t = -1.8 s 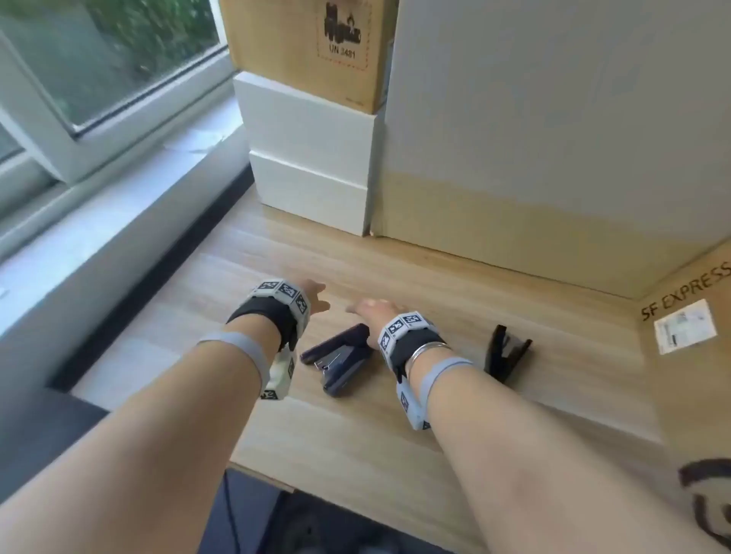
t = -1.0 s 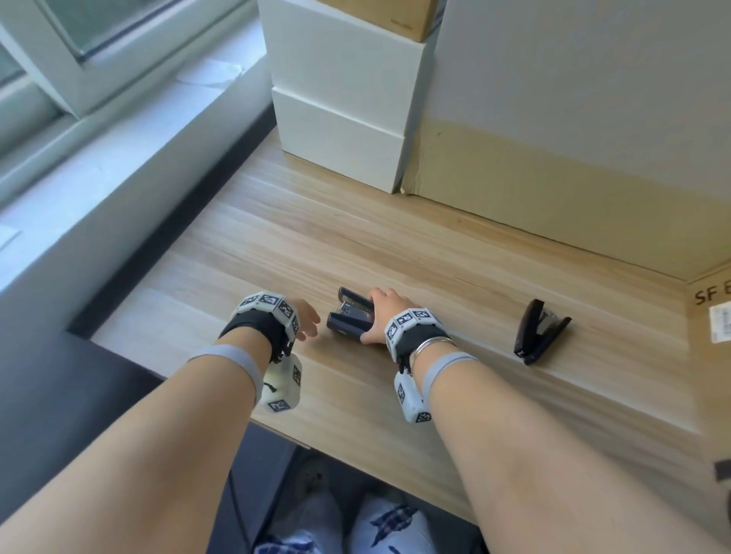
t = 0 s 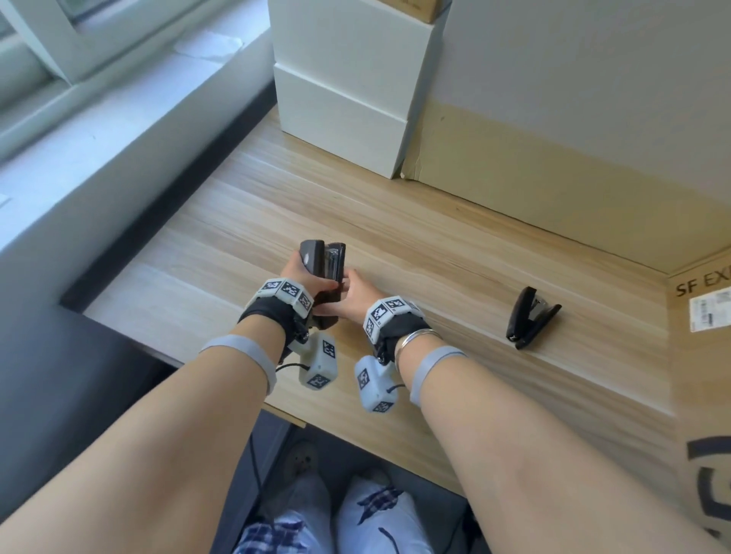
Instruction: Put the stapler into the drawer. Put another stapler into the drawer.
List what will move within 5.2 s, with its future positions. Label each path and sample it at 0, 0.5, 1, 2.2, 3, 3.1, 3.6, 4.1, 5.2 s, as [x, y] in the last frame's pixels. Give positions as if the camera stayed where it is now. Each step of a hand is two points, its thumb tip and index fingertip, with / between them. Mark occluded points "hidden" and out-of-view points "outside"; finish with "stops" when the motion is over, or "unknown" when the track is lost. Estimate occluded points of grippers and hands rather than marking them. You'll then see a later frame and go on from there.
large dark gray stapler: [324, 278] [203, 332] [138, 426] [172, 434] [155, 443] stops
small black stapler: [530, 319] [530, 319] [530, 319] [530, 319] [530, 319] [530, 319] [530, 319] [534, 306] [355, 317]
left hand: [334, 285]/[310, 261] [211, 336]/[193, 311] [142, 444]/[123, 427] [170, 451]/[160, 427] [154, 389]/[163, 385] [172, 365]/[179, 363] [345, 306]/[350, 306] [397, 303]/[398, 302] [361, 312]/[342, 308]
right hand: [316, 309]/[336, 279] [317, 319]/[320, 286] [302, 338]/[306, 304] [303, 336]/[309, 304] [296, 340]/[305, 310] [300, 337]/[311, 310] [471, 325]/[474, 310] [500, 324]/[532, 313] [351, 350]/[369, 307]

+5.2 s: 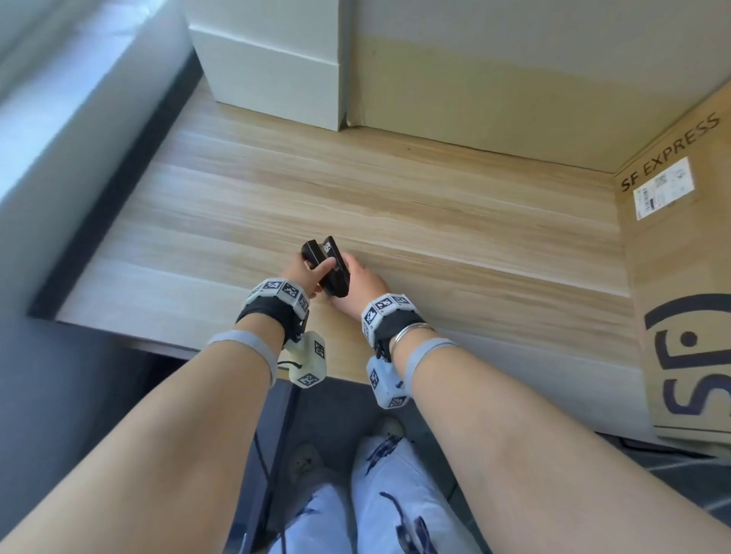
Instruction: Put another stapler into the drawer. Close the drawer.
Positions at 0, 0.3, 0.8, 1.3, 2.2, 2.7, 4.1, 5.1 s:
small black stapler: [327, 266] [272, 287] [168, 366] [198, 416] [233, 415] [228, 431] [228, 431] hidden
dark drawer with wooden front: [263, 457] [263, 457] [263, 457] [263, 457] [263, 457] [263, 457] [225, 410] [251, 374]
left hand: [332, 260]/[314, 262] [284, 279]/[259, 271] [184, 361]/[162, 340] [207, 425]/[198, 421] [234, 430]/[223, 418] [195, 446]/[182, 445] [178, 436]/[156, 452] [221, 357]/[215, 371]
right hand: [328, 296]/[339, 254] [282, 332]/[291, 275] [288, 319]/[292, 285] [290, 320]/[293, 284] stops

